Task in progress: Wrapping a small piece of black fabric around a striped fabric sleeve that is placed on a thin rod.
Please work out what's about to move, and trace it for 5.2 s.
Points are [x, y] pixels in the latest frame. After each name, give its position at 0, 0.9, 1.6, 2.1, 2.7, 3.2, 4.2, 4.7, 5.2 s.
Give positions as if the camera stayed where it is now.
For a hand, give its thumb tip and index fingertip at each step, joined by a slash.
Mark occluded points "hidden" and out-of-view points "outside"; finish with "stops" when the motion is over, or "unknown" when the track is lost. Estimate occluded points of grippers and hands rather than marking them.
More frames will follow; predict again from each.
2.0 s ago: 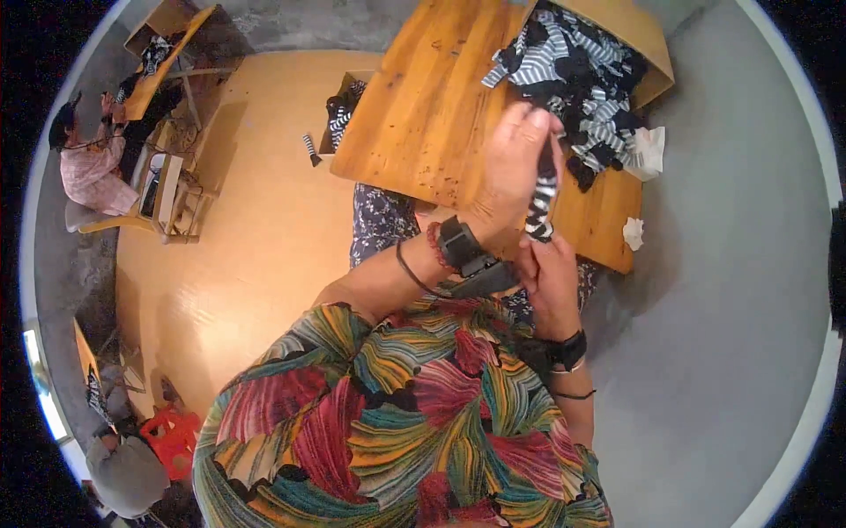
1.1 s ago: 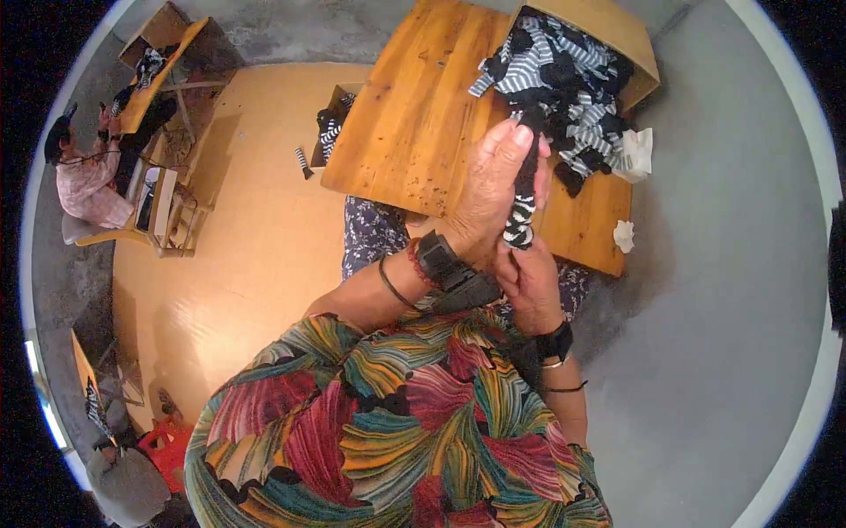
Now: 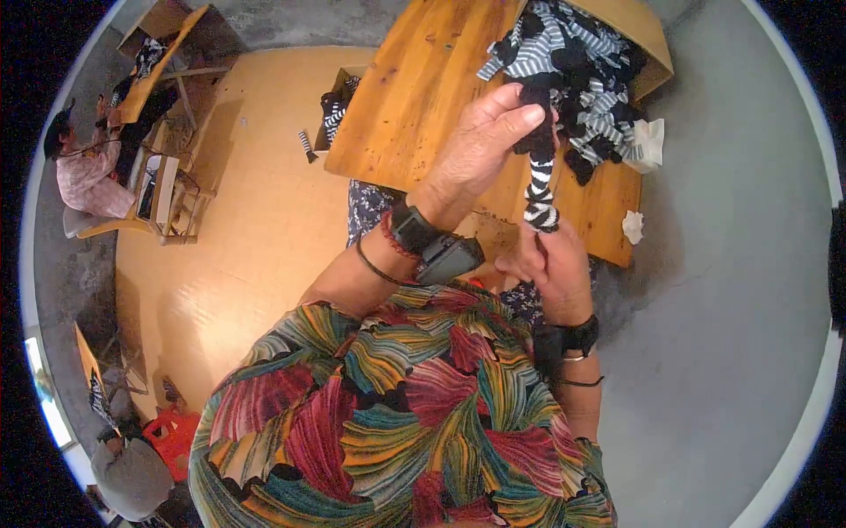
black-and-white striped fabric sleeve with black end: [541, 164] [533, 177] [527, 174] [520, 186] [470, 149] [516, 213] [505, 205] [502, 211] [502, 217]
thin black rod with yellow band: [538, 240] hidden [538, 243] [561, 233] [581, 224] [531, 162] [573, 195] [543, 182] [537, 189]
left hand: [536, 101]/[549, 113] [527, 120]/[535, 132] [520, 110]/[524, 127] [517, 145]/[513, 152] [479, 101]/[487, 114] [535, 154]/[539, 168] [495, 144]/[493, 156] [503, 146]/[503, 154] [505, 157]/[501, 168]
right hand: [540, 220]/[530, 236] [538, 219]/[528, 236] [543, 225]/[531, 237] [557, 240]/[555, 251] [586, 258]/[589, 268] [518, 222]/[518, 210] [552, 234]/[546, 230] [534, 229]/[523, 228] [518, 247]/[508, 239]

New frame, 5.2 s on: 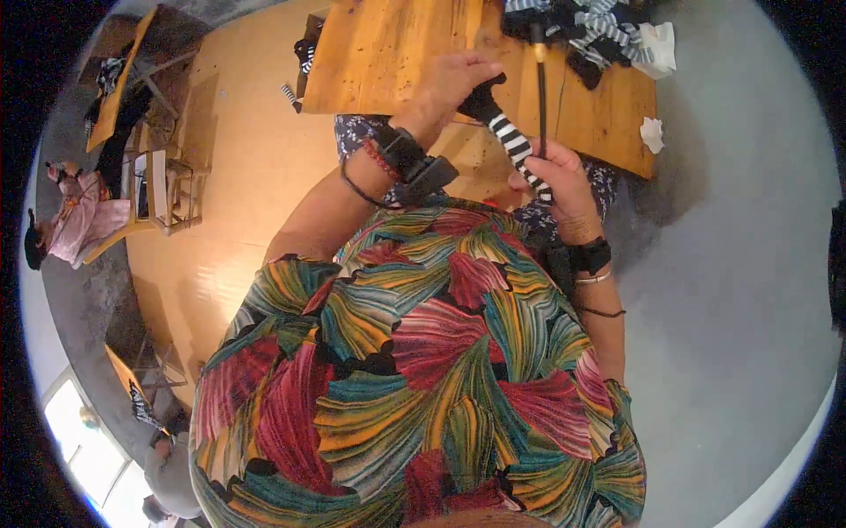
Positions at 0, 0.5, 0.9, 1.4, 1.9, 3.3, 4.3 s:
black-and-white striped fabric sleeve with black end: [505, 131] [511, 124] [494, 114] [483, 117] [469, 136] hidden hidden
black-and-white striped fabric sleeve with black end: hidden hidden hidden hidden hidden [515, 40] [517, 92]
thin black rod with yellow band: [542, 95] [532, 79] [529, 109] [554, 58] [548, 52] [545, 29] [553, 28]
left hand: [498, 62]/[496, 77] [492, 98]/[513, 122] [486, 69]/[493, 67] [491, 77]/[494, 84] [474, 117]/[483, 120] [490, 47]/[500, 58] [517, 111]/[522, 91]
right hand: [528, 164]/[516, 156] [521, 142]/[511, 132] [521, 161]/[513, 152] [527, 111]/[525, 107] [525, 104]/[527, 105] [540, 60]/[537, 56] [533, 86]/[522, 93]

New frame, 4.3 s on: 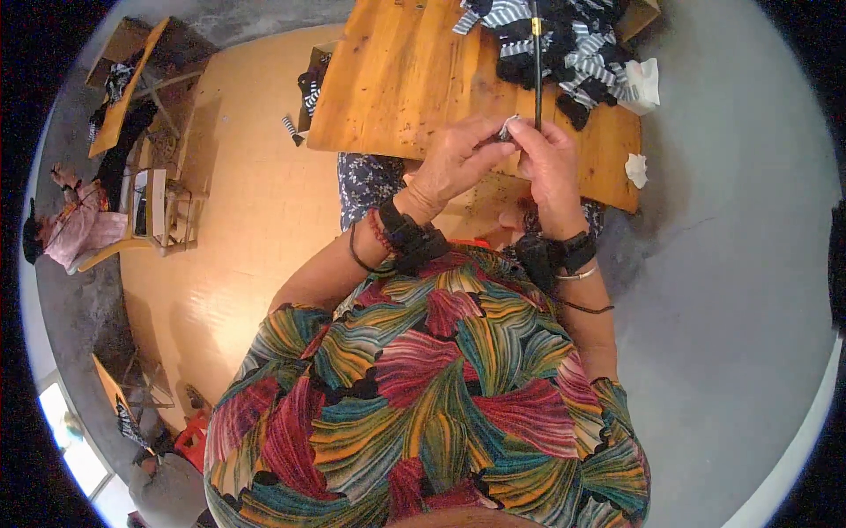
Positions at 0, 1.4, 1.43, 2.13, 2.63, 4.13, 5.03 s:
black-and-white striped fabric sleeve with black end: [506, 131] [491, 151] [492, 151] [481, 159] [485, 137] [499, 142] [455, 101]
thin black rod with yellow band: [538, 73] [521, 91] [523, 91] [550, 82] [490, 100] [520, 98] [489, 79]
left hand: [506, 148]/[510, 130] [479, 135]/[486, 143] [479, 135]/[486, 144] [463, 158]/[463, 158] [482, 141]/[482, 146] [495, 140]/[491, 139] [490, 125]/[492, 123]
right hand: [520, 125]/[511, 131] [503, 139]/[495, 145] [504, 139]/[495, 144] [522, 133]/[516, 136] [481, 155]/[478, 152] [510, 151]/[507, 159] [513, 125]/[516, 133]

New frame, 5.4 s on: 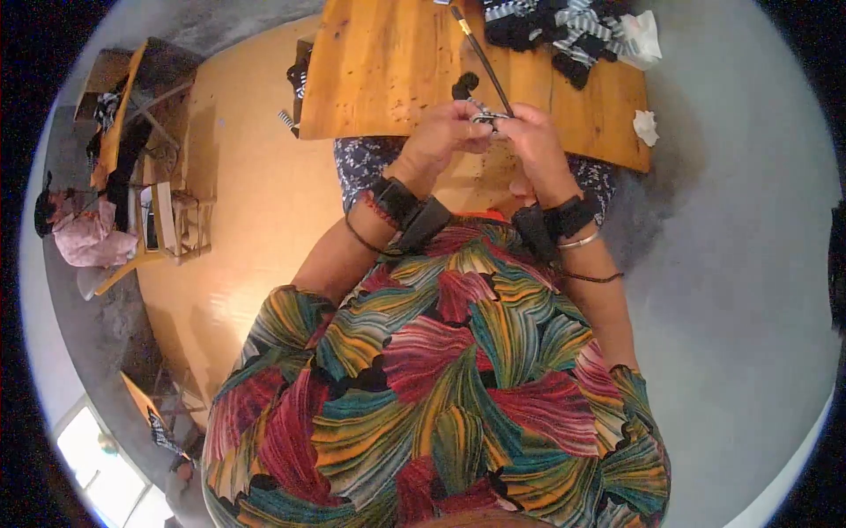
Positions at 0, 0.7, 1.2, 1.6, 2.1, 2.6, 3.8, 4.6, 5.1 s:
black-and-white striped fabric sleeve with black end: [478, 112] [475, 122] [483, 128] [473, 129] [482, 123] [471, 120] [469, 121] [411, 78] [414, 81]
thin black rod with yellow band: [485, 63] [470, 73] [461, 70] [467, 69] [483, 59] [516, 70] [497, 67] [475, 108] [466, 119]
left hand: [489, 123]/[484, 119] [473, 120]/[481, 115] [477, 142]/[478, 138] [466, 123]/[473, 133] [473, 127]/[476, 126] [455, 118]/[458, 113] [468, 120]/[476, 108] [378, 52]/[399, 57] [397, 51]/[414, 59]
right hand: [497, 120]/[497, 129] [487, 122]/[491, 130] [491, 122]/[498, 126] [484, 131]/[478, 135] [490, 118]/[484, 123] [492, 125]/[490, 104] [493, 114]/[493, 132] [512, 145]/[503, 154] [506, 153]/[507, 164]

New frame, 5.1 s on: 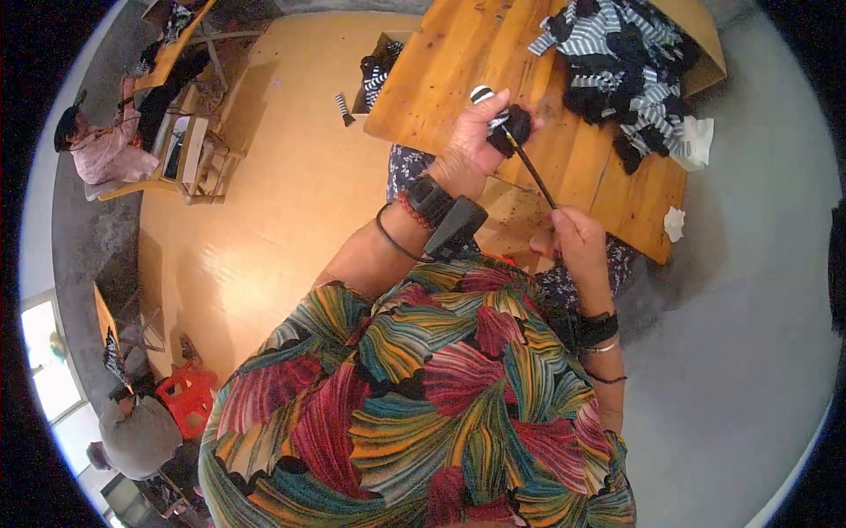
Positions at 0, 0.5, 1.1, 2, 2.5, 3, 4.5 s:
black-and-white striped fabric sleeve with black end: [502, 121] [510, 115] [514, 98] [504, 96] [491, 82] [509, 97] [517, 90]
thin black rod with yellow band: [531, 172] [533, 173] [539, 151] [536, 159] [534, 164] hidden hidden
left hand: [499, 88]/[509, 101] [522, 99]/[526, 114] [499, 79]/[516, 73] [537, 106]/[529, 93] [503, 73]/[527, 72] [549, 112]/[567, 112] [523, 80]/[551, 78]
right hand: [557, 216]/[553, 225] [544, 202]/[534, 216] [541, 166]/[539, 180] [534, 160]/[523, 179] [546, 189]/[543, 199] [536, 178]/[530, 198] [546, 175]/[533, 195]

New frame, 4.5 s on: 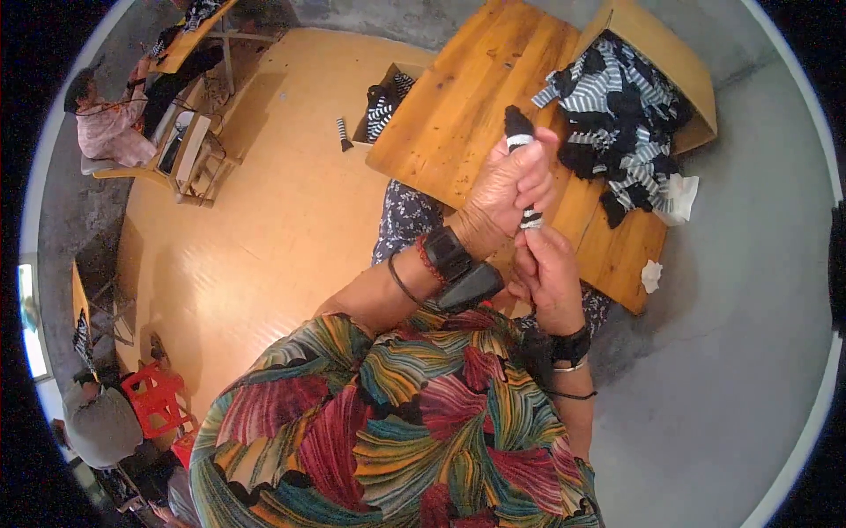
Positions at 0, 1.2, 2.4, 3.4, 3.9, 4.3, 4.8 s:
black-and-white striped fabric sleeve with black end: [521, 148] [527, 159] [543, 181] [536, 168] [547, 197] [545, 197] [545, 190]
thin black rod with yellow band: hidden [537, 225] hidden hidden [556, 253] stops
left hand: [530, 141]/[554, 140] [538, 133]/[527, 120] [520, 125]/[559, 139] [559, 161]/[548, 131] [532, 124]/[550, 132] [543, 126]/[559, 133] [528, 117]/[546, 133]
right hand: [537, 229]/[523, 246] [537, 242]/[528, 259] [546, 238]/[536, 255] [539, 235]/[527, 251] [557, 253]/[546, 271] [562, 266]/[553, 284] [557, 260]/[547, 273]

